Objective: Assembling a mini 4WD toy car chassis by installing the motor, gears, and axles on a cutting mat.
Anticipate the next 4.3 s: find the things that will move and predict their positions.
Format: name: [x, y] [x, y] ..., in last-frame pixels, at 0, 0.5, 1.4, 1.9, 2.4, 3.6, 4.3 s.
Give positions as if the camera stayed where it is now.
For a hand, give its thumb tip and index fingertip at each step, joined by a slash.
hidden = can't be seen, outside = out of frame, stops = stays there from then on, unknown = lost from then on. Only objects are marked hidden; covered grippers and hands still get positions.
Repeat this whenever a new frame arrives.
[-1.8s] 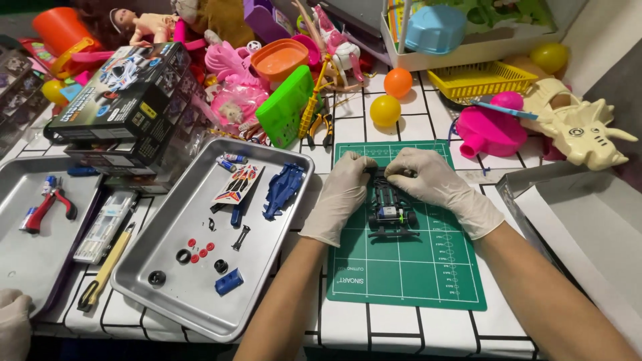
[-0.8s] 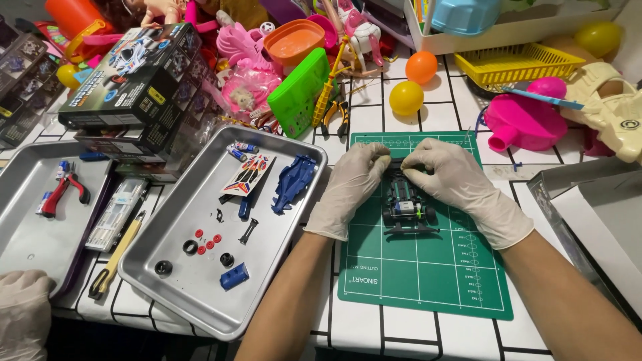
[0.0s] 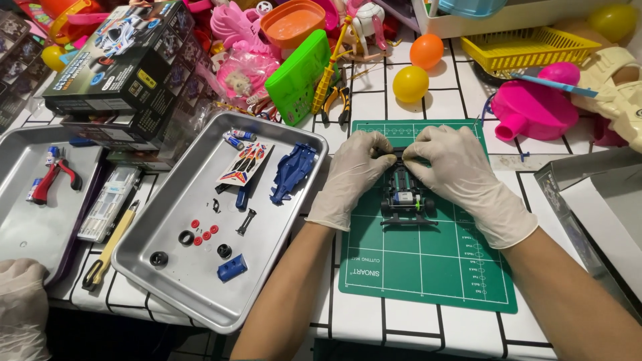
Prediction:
black toy car chassis: [403, 189] [403, 188] [403, 189] [405, 193] [415, 192] [416, 195] [416, 199]
small black plastic cover plate: [398, 154] [396, 154] [396, 155] [400, 157] [413, 153] [409, 158] [407, 165]
left hand: [390, 159]/[389, 150] [389, 161]/[387, 152] [389, 160]/[386, 150] [395, 163]/[390, 135] [412, 157]/[409, 122] [401, 159]/[404, 132] [400, 168]/[395, 144]
right hand: [410, 160]/[404, 155] [404, 161]/[402, 160] [407, 162]/[402, 159] [412, 165]/[409, 161] [426, 157]/[432, 160] [419, 167]/[418, 156] [416, 171]/[419, 170]

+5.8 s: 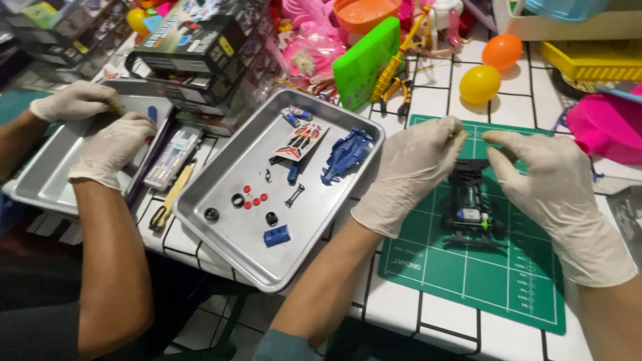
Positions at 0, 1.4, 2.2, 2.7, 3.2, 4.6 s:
small black plastic cover plate: hidden hidden [490, 128] [495, 130] [469, 162] [469, 164]
left hand: [462, 137]/[452, 136] [300, 135]/[304, 113] [494, 135]/[479, 119] [492, 135]/[483, 121] [463, 144]/[463, 138] [452, 165]/[452, 162]
right hand: [493, 147]/[488, 132] [506, 139]/[499, 130] [492, 141]/[498, 124] [488, 146]/[499, 126] [486, 169]/[479, 154] [481, 175]/[473, 164]

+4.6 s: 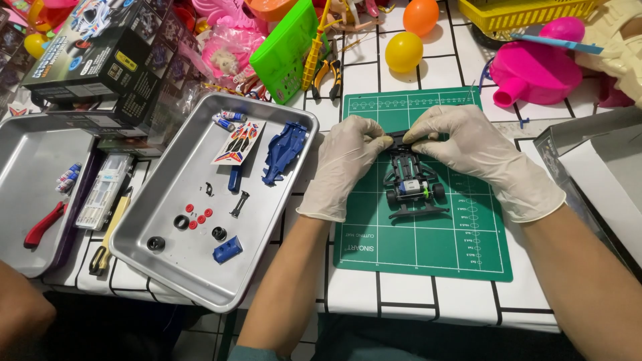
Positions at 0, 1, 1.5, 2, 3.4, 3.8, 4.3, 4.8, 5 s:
right hand: [414, 147]/[403, 138] [415, 144]/[405, 138] [415, 145]/[405, 139] [412, 146]/[407, 142] [408, 158]/[405, 132] [404, 153]/[403, 133] [413, 142]/[407, 129] stops

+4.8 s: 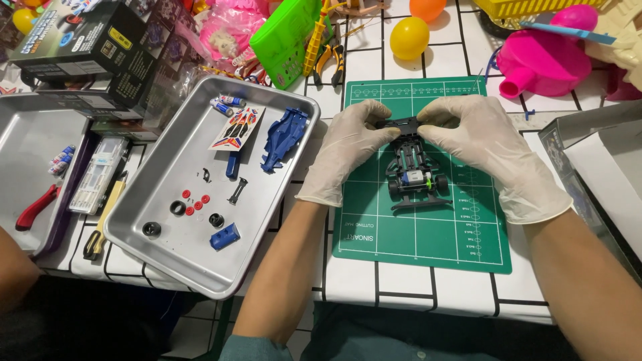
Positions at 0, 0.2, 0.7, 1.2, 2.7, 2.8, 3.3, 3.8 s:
small blue and white tube: [232, 101] [232, 101] [232, 101] [232, 101] [423, 87] [443, 88] [423, 127] [415, 137]
left hand: [397, 132]/[388, 120] [398, 132]/[388, 118] [399, 132]/[390, 118] [316, 88]/[317, 90] [415, 84]/[409, 97] [433, 97]/[432, 102] [368, 123]/[388, 105] [395, 143]/[394, 121]
right hand: [422, 130]/[417, 122] [423, 129]/[417, 122] [425, 128]/[420, 120] [434, 117]/[429, 111] [447, 90]/[435, 76] [445, 96]/[435, 78] [428, 121]/[428, 108] [424, 140]/[412, 120]

